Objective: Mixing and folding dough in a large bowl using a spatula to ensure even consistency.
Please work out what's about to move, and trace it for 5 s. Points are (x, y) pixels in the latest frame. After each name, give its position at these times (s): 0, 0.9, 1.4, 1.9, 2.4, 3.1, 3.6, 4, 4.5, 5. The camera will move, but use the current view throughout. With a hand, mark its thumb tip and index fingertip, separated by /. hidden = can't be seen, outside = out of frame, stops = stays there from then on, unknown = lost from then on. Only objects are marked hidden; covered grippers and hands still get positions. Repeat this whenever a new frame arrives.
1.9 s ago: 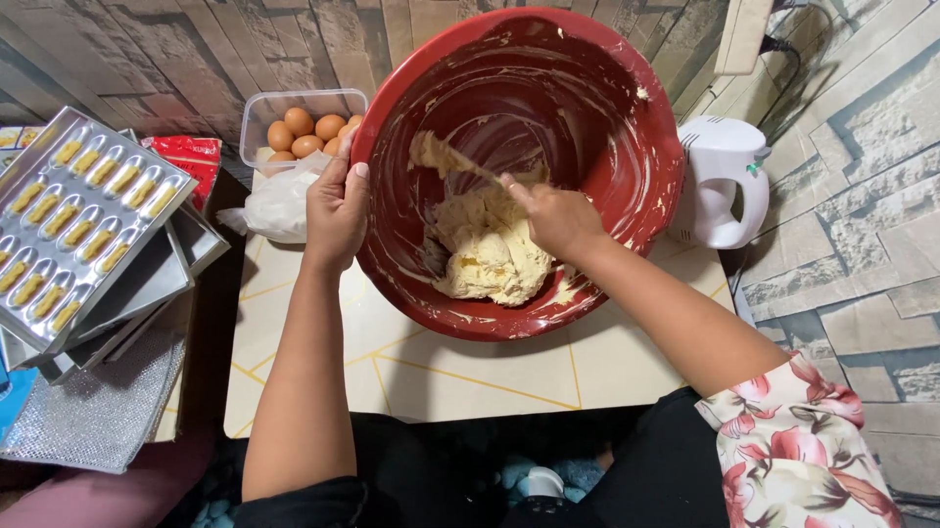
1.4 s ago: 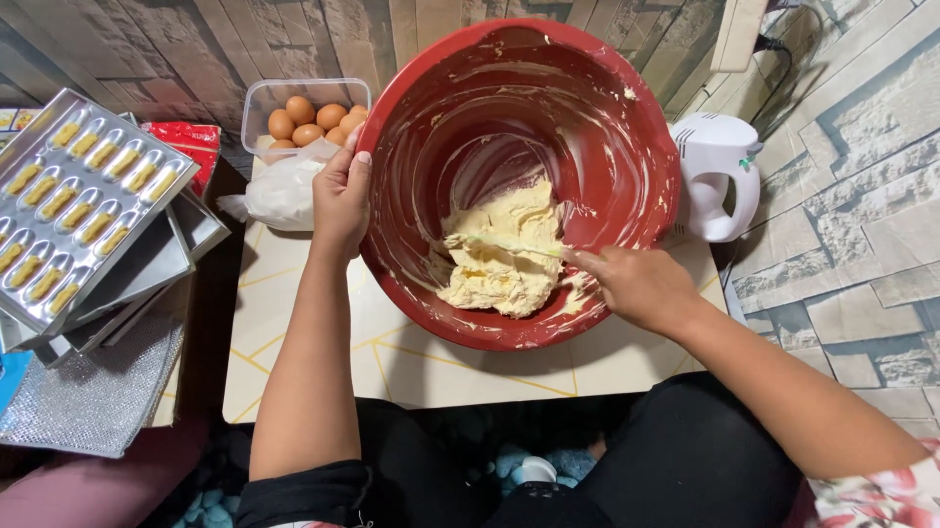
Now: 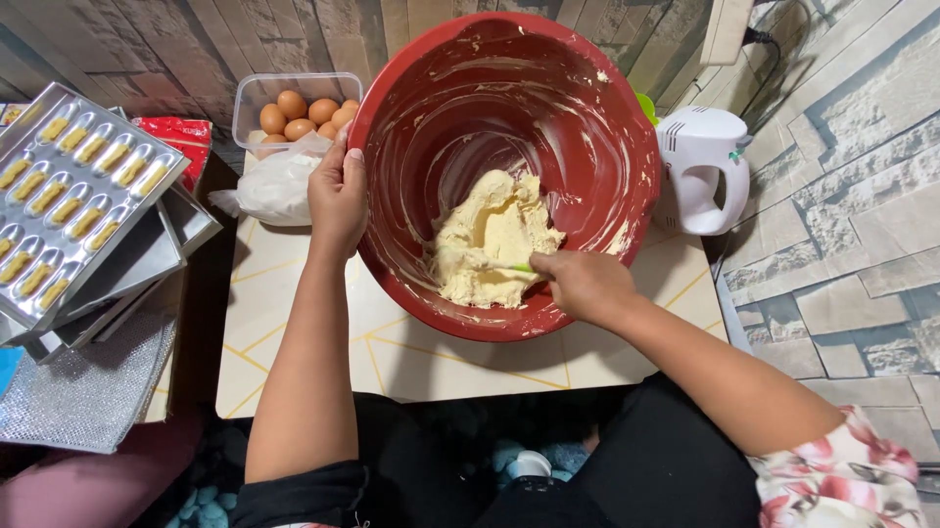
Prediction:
large red mixing bowl: (504, 176) (516, 181) (517, 177) (513, 180) (513, 176) (515, 180) (526, 179) (515, 178) (520, 178) (525, 178)
green-handled spatula: (510, 267) (550, 234) (517, 213) (614, 184) (532, 242) (594, 241) (546, 196) (613, 160) (562, 164) (490, 202)
left hand: (351, 148)/(347, 118) (365, 147)/(360, 114) (364, 144)/(363, 109) (364, 147)/(359, 115) (366, 145)/(363, 113) (367, 150)/(360, 120) (376, 148)/(372, 112) (364, 153)/(357, 125) (376, 151)/(365, 123) (377, 154)/(367, 123)
right hand: (555, 281)/(528, 268) (613, 262)/(587, 250) (556, 219)/(540, 213) (655, 199)/(657, 207) (564, 240)/(578, 258) (643, 250)/(651, 261) (566, 193)/(579, 209) (659, 180)/(671, 177) (606, 197)/(598, 188) (537, 215)/(534, 210)

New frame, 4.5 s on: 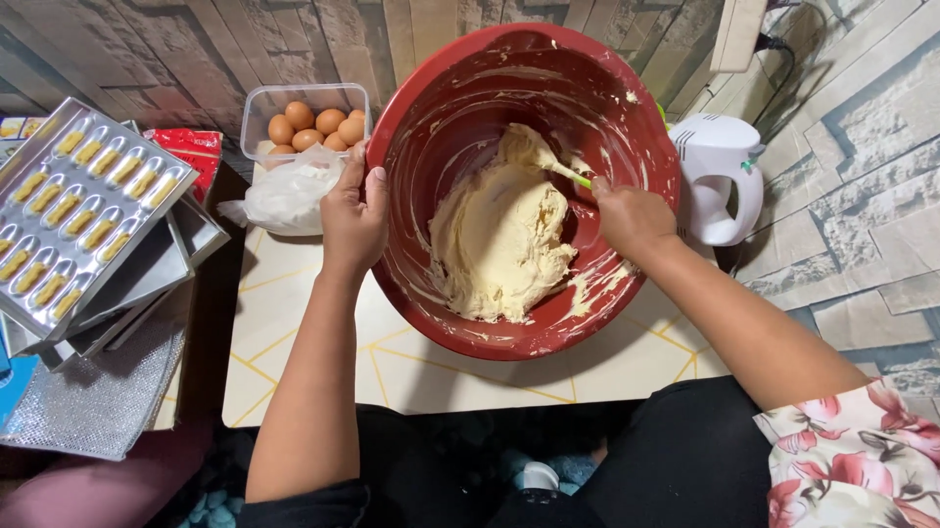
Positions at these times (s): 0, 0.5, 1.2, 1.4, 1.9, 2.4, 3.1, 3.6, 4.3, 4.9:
green-handled spatula: (567, 173) (493, 212) (590, 186) (561, 204) (560, 281) (610, 230) (508, 312) (566, 271) (594, 229) (574, 246)
pale yellow dough: (501, 239) (497, 246) (507, 241) (508, 243) (510, 251) (512, 254) (507, 255) (524, 238) stops
left hand: (375, 166)/(364, 137) (376, 169)/(366, 138) (382, 171)/(377, 143) (379, 167)/(375, 137) (381, 165)/(376, 139) (385, 168)/(385, 181) (384, 179)/(391, 192) (374, 172)/(375, 152) (374, 169)/(370, 147) (367, 173)/(367, 150)
right hand: (612, 206)/(604, 197) (541, 226)/(538, 221) (641, 223)/(634, 214) (597, 233)/(591, 225) (622, 296)/(610, 292) (654, 260)/(654, 248) (530, 330)/(535, 347) (581, 281)/(579, 294) (634, 268)/(632, 258) (618, 277)/(613, 271)

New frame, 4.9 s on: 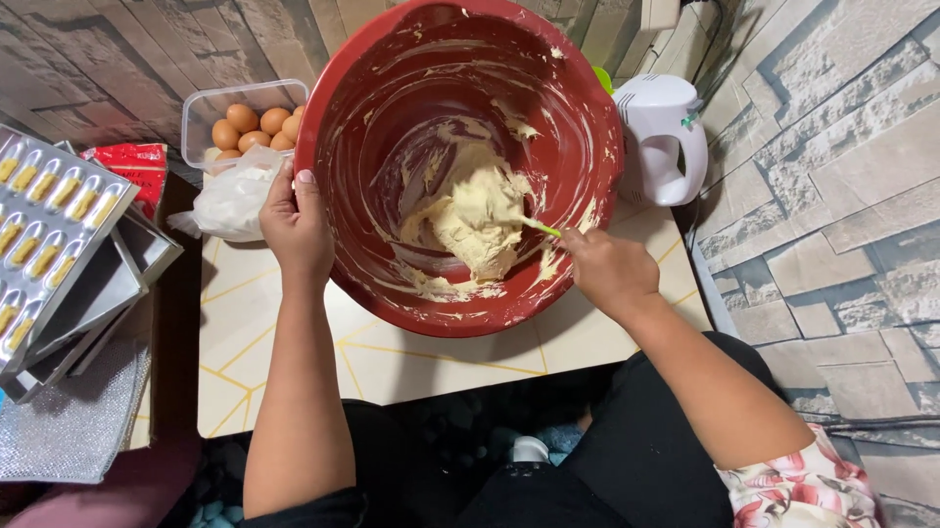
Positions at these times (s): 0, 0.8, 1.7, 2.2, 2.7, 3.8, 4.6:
green-handled spatula: (530, 223) (546, 202) (485, 294) (508, 241) (509, 219) (544, 266) (572, 198)
right hand: (575, 249)/(571, 243) (585, 231)/(584, 221) (518, 320)/(507, 311) (540, 262)/(535, 241) (571, 229)/(548, 226) (610, 278)/(597, 278) (612, 222)/(616, 211)

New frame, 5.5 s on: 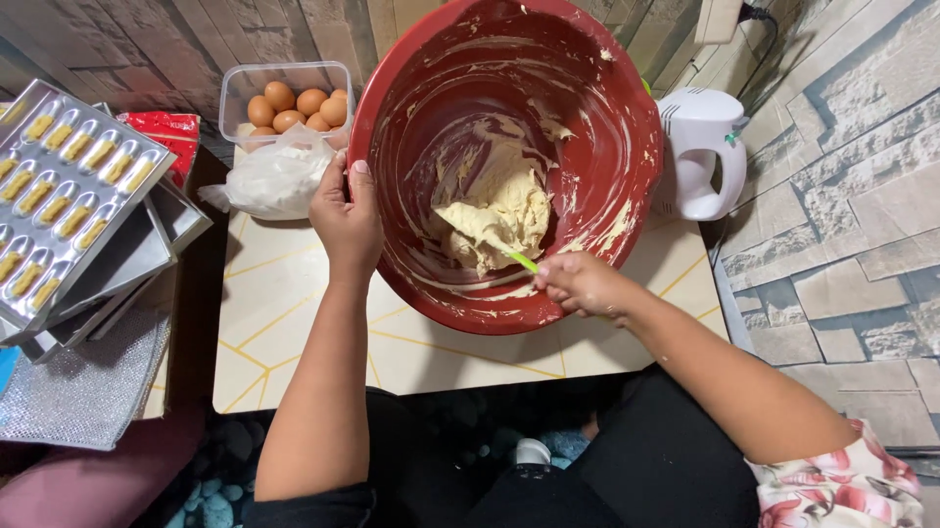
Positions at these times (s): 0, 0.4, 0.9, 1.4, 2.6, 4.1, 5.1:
green-handled spatula: (505, 249) (609, 192) (525, 298) (508, 260) (584, 257) (560, 206) (600, 182)
pale yellow dough: (496, 213) (496, 222) (496, 231) (491, 232) (493, 234) (501, 233) (503, 223)
left hand: (358, 158)/(355, 143) (362, 159)/(357, 141) (364, 162)/(361, 144) (364, 162)/(362, 141) (348, 157)/(350, 143) (365, 161)/(357, 135) (351, 157)/(338, 124)
right hand: (540, 269)/(538, 286) (645, 226)/(655, 219) (558, 328)/(559, 334) (543, 283)/(536, 296) (649, 290)/(647, 290) (602, 214)/(589, 202) (647, 201)/(635, 196)

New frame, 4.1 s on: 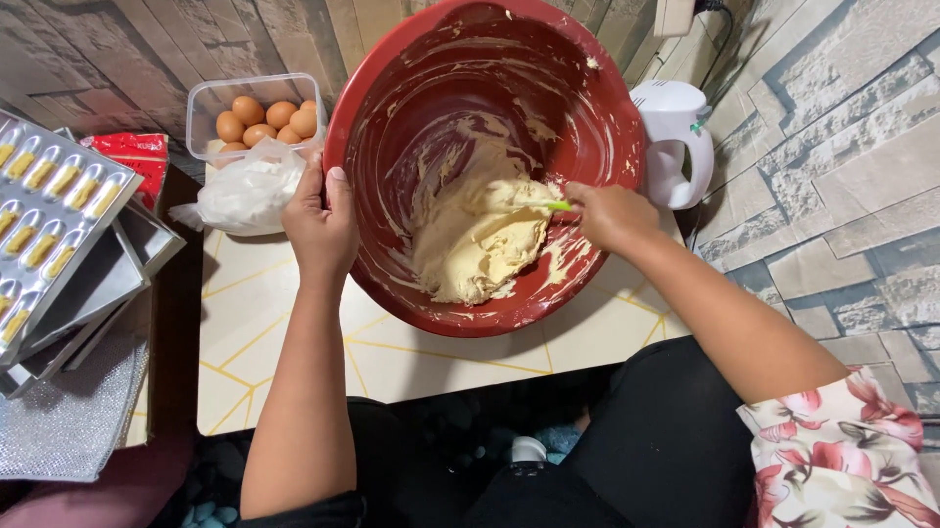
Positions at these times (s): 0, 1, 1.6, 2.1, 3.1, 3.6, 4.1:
large red mixing bowl: (485, 166) (468, 163) (468, 163) (480, 165) (503, 172) (490, 168) (486, 166)
green-handled spatula: (538, 204) (575, 177) (542, 254) (569, 169) (489, 322) (502, 249) (598, 204)
left hand: (336, 171)/(328, 146) (322, 169)/(307, 136) (323, 171)/(305, 139) (337, 168)/(323, 137) (356, 180)/(353, 163) (336, 173)/(331, 147) (332, 173)/(325, 150)
right hand: (580, 209)/(566, 198) (622, 194)/(611, 189) (598, 279)/(567, 264) (628, 199)/(614, 193) (516, 342)/(507, 344) (544, 279)/(528, 269) (660, 220)/(652, 225)

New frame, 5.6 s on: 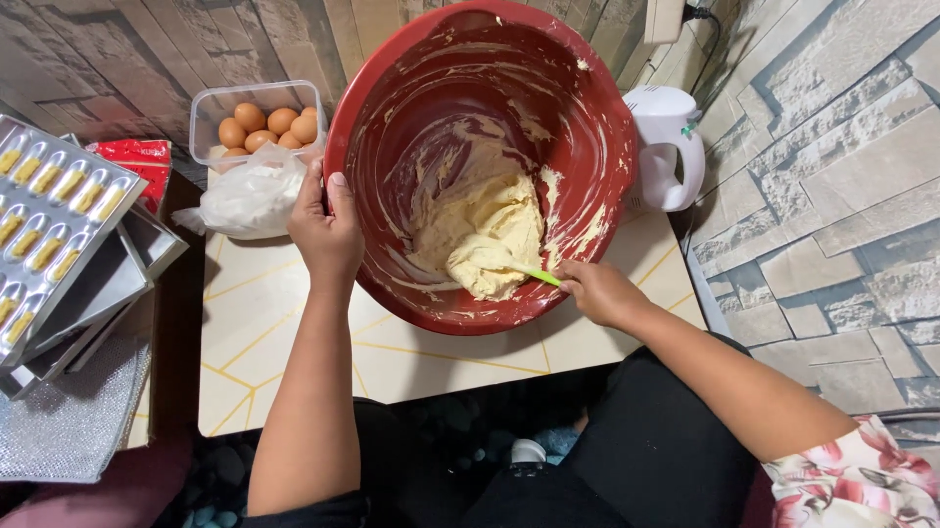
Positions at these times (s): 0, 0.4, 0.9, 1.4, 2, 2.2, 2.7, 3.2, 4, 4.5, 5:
green-handled spatula: (526, 270) (578, 272) (567, 156) (545, 287) (519, 258) (557, 210) (543, 268) (488, 270) (561, 215) (567, 194) (565, 215)
pale yellow dough: (486, 235) (487, 235) (487, 232) (481, 232) (479, 223) (483, 227) (489, 232) (473, 220) (488, 213) stops
left hand: (334, 172)/(324, 151) (333, 172)/(326, 153) (346, 174)/(342, 153) (350, 177)/(349, 166) (353, 181)/(349, 166) (345, 180)/(344, 167) (348, 176)/(352, 168) (342, 170)/(341, 151) (325, 172)/(322, 153) (342, 175)/(335, 157) (347, 174)/(339, 154)
right hand: (561, 286)/(555, 282) (633, 284)/(622, 273) (605, 176)/(593, 161) (564, 300)/(576, 338) (550, 282)/(536, 262) (609, 240)/(593, 225) (571, 303)/(568, 288) (516, 292)/(505, 277) (594, 245)/(587, 235) (605, 209)/(599, 206) (600, 251)/(598, 236)

